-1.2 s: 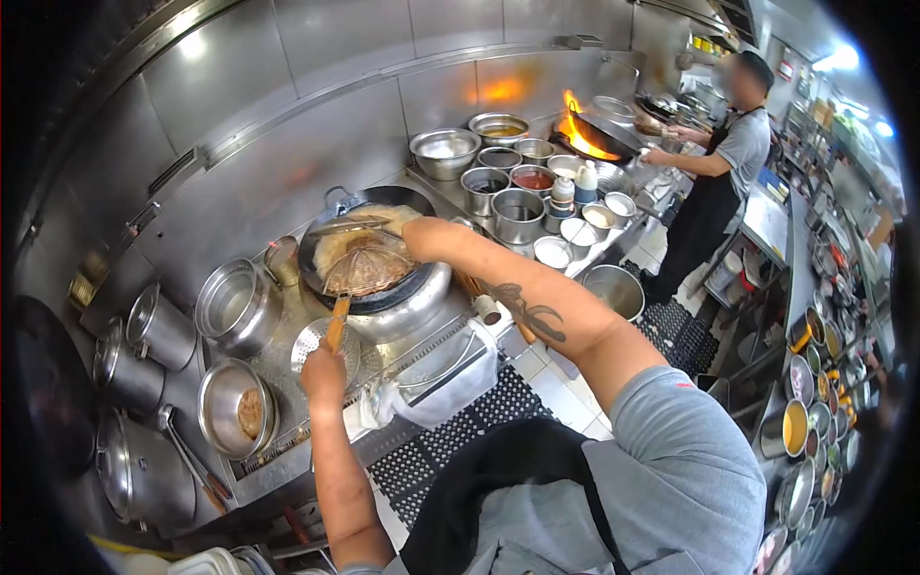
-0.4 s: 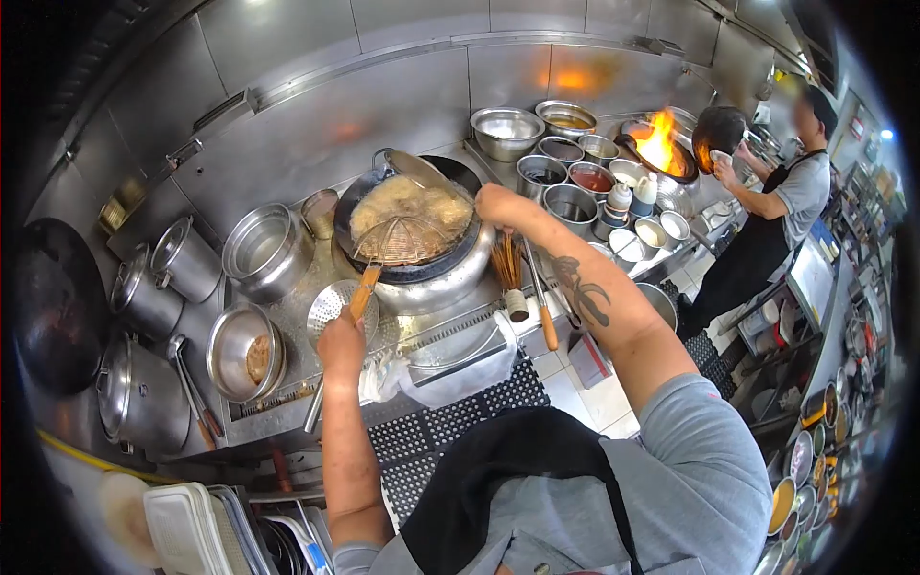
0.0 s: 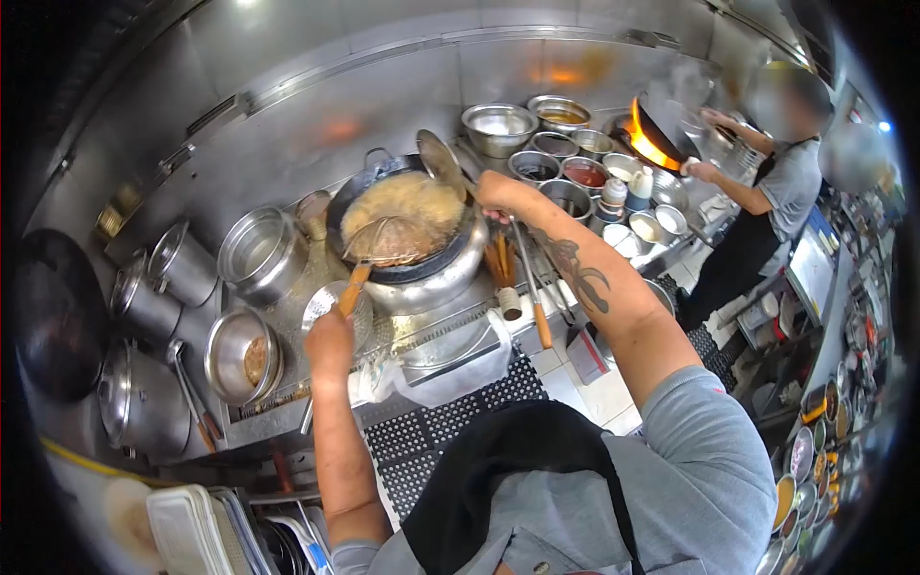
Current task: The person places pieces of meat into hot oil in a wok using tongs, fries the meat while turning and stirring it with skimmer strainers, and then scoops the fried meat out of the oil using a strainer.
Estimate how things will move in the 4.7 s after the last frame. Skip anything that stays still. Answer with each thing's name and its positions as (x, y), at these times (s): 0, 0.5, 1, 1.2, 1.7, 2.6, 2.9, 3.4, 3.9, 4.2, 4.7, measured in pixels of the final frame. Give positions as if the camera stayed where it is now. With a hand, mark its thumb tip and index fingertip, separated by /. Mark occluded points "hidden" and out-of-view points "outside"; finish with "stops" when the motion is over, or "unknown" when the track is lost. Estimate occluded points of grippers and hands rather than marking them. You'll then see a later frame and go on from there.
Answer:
round fine-mesh skimmer with metal handle: (441, 164) (442, 173) (424, 149) (431, 160) (451, 164) (439, 174) (445, 194) (414, 185) (416, 172) (419, 171) (389, 181)
batch of fried meat pieces: hidden hidden hidden hidden hidden hidden hidden hidden (393, 185) (409, 173) (395, 182)
left hand: (351, 319)/(340, 315) (338, 314)/(327, 314) (337, 310)/(326, 312) (338, 314)/(327, 315) (338, 309)/(326, 310) (336, 312)/(326, 315) (335, 305)/(324, 307) (348, 314)/(337, 309) (406, 339)/(391, 328) (348, 379)/(332, 375) (340, 403)/(337, 404)
right hand: (483, 201)/(488, 210) (488, 178)/(486, 187) (497, 166)/(497, 174) (512, 188)/(508, 189) (508, 186)/(504, 194) (488, 179)/(485, 183) (503, 198)/(503, 201) (474, 219)/(471, 224) (482, 206)/(475, 208) (501, 223)/(490, 221) (491, 247)/(478, 245)

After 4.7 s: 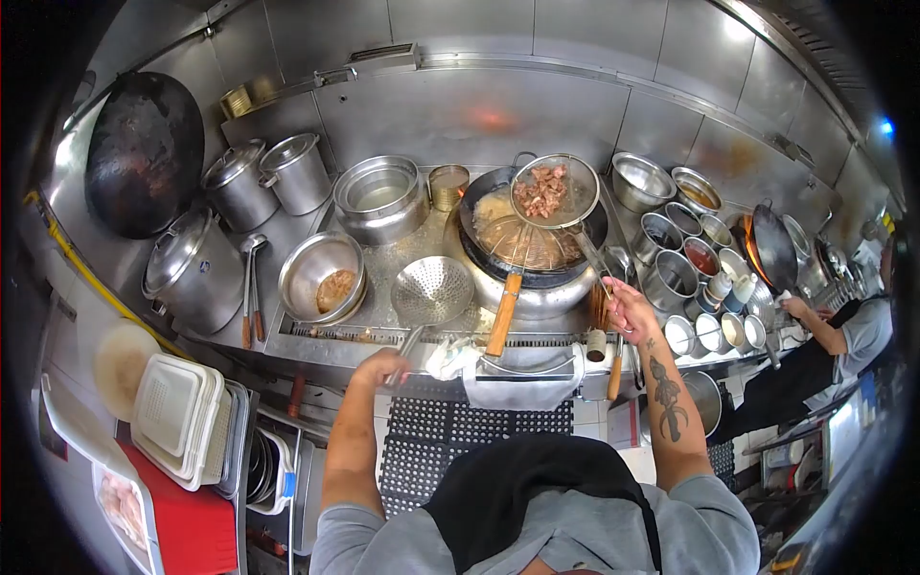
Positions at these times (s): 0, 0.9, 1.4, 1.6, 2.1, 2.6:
round fine-mesh skimmer with metal handle: (555, 191) (464, 187) (511, 198) (540, 167) (543, 188) (506, 202)
batch of fried meat pieces: (542, 191) (429, 289) stops
left hand: (405, 364)/(401, 364) (411, 353)/(410, 355) (502, 332)/(484, 305) (512, 333)/(498, 306) (519, 331)/(506, 306) (470, 338)/(452, 315)
right hand: (617, 289)/(607, 282) (576, 282)/(571, 268) (601, 238)/(595, 230) (608, 226)/(602, 223) (571, 224)/(569, 225) (557, 248)/(550, 250)

